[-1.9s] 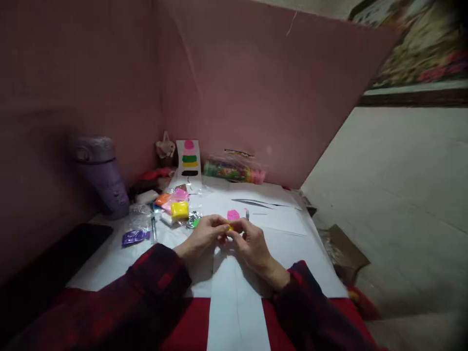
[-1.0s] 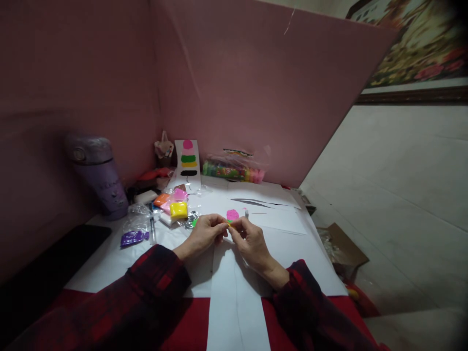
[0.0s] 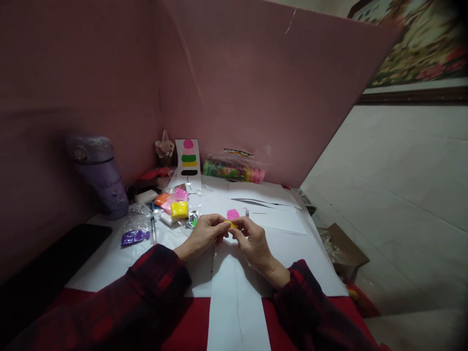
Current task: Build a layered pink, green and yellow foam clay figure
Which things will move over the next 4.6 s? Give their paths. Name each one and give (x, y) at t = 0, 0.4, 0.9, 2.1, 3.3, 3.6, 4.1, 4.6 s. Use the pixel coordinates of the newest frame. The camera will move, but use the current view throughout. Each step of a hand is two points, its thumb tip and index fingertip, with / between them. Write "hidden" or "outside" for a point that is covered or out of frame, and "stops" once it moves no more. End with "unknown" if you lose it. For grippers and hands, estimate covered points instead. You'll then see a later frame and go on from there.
left hand: (235, 222)/(229, 230) (234, 221)/(229, 230) (230, 218)/(225, 221) (234, 223)/(227, 227) stops

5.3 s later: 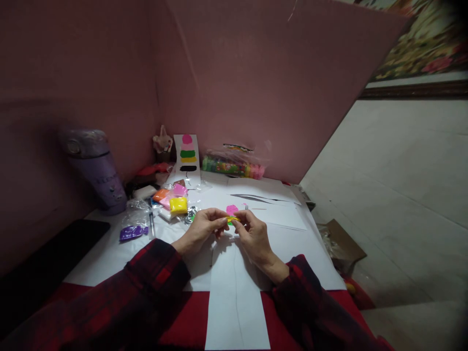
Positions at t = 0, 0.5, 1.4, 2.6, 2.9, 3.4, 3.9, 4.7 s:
left hand: (232, 218)/(230, 219) (234, 221)/(233, 222) (229, 215)/(225, 218) (224, 209)/(220, 213) (233, 218)/(232, 218) (232, 216)/(226, 222) (232, 215)/(229, 216) (232, 217)/(228, 221)

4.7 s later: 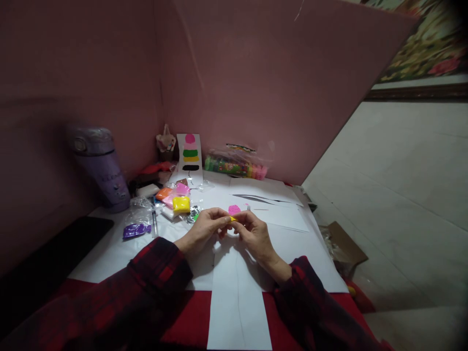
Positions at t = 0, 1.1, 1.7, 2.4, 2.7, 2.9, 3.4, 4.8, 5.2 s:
left hand: (234, 217)/(230, 221) (228, 210)/(224, 212) (236, 220)/(232, 219) (236, 221)/(230, 221) (236, 220)/(229, 221) (236, 220)/(229, 221) (236, 223)/(229, 223) (234, 216)/(234, 221) (237, 222)/(234, 222)
right hand: (231, 220)/(232, 220) (234, 218)/(237, 222) (232, 220)/(232, 223) (231, 221)/(230, 225) (231, 221)/(229, 225) (230, 222)/(229, 226) (229, 225)/(227, 230) (232, 219)/(232, 221) (232, 221)/(232, 223)

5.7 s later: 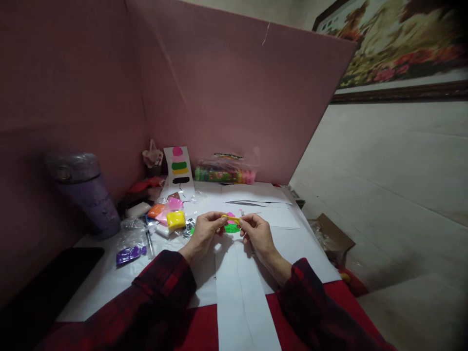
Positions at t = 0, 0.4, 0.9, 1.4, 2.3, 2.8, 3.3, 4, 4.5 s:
small piece of yellow foam clay: (232, 218) (233, 226) (235, 229) (233, 228) (232, 224) (233, 228) (234, 231) (234, 224) (234, 231)
left hand: (231, 218)/(229, 219) (238, 228)/(234, 229) (237, 228)/(236, 231) (232, 226)/(228, 228) (227, 220)/(224, 223) (237, 231)/(234, 233) (236, 230)/(236, 232) (230, 224)/(227, 224) (237, 231)/(234, 232)
right hand: (237, 217)/(240, 220) (235, 228)/(233, 228) (236, 231)/(233, 229) (237, 229)/(239, 233) (238, 226)/(242, 230) (233, 233)/(234, 229) (233, 234)/(232, 231) (242, 222)/(242, 225) (233, 233)/(232, 232)

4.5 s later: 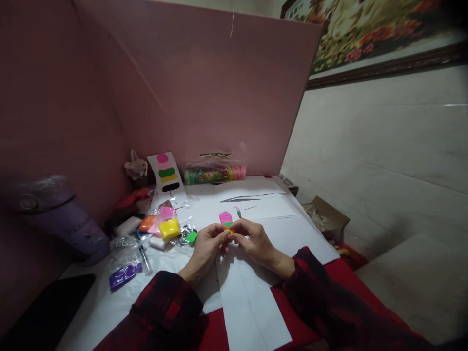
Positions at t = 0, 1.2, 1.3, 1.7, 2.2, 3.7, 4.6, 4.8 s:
small piece of yellow foam clay: (230, 231) (229, 229) (229, 229) (234, 230) (230, 229) (225, 225) stops
left hand: (233, 231)/(230, 233) (233, 230)/(233, 232) (229, 227)/(229, 228) (233, 230)/(232, 222) (231, 227)/(227, 233) (223, 225)/(222, 222) (225, 228)/(227, 220) (223, 226)/(225, 221)
right hand: (230, 234)/(229, 233) (231, 233)/(230, 234) (232, 229)/(233, 232) (235, 224)/(233, 225) (230, 232)/(231, 233) (234, 223)/(233, 229) stops

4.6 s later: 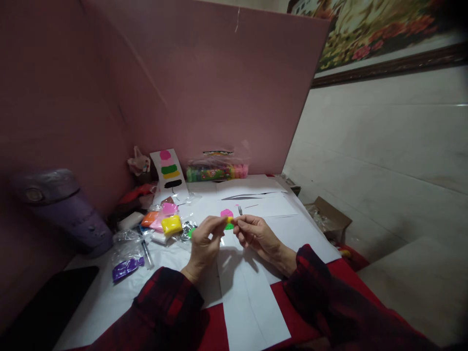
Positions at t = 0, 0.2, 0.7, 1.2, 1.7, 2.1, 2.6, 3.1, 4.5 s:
left hand: (227, 225)/(229, 217) (224, 223)/(226, 218) (225, 221)/(224, 220) (226, 222)/(223, 221) (226, 223)/(225, 222) (228, 231)/(233, 225) stops
right hand: (237, 221)/(235, 225) (238, 222)/(233, 225) (236, 226)/(238, 229) (236, 228)/(242, 233) (237, 227)/(239, 232) stops

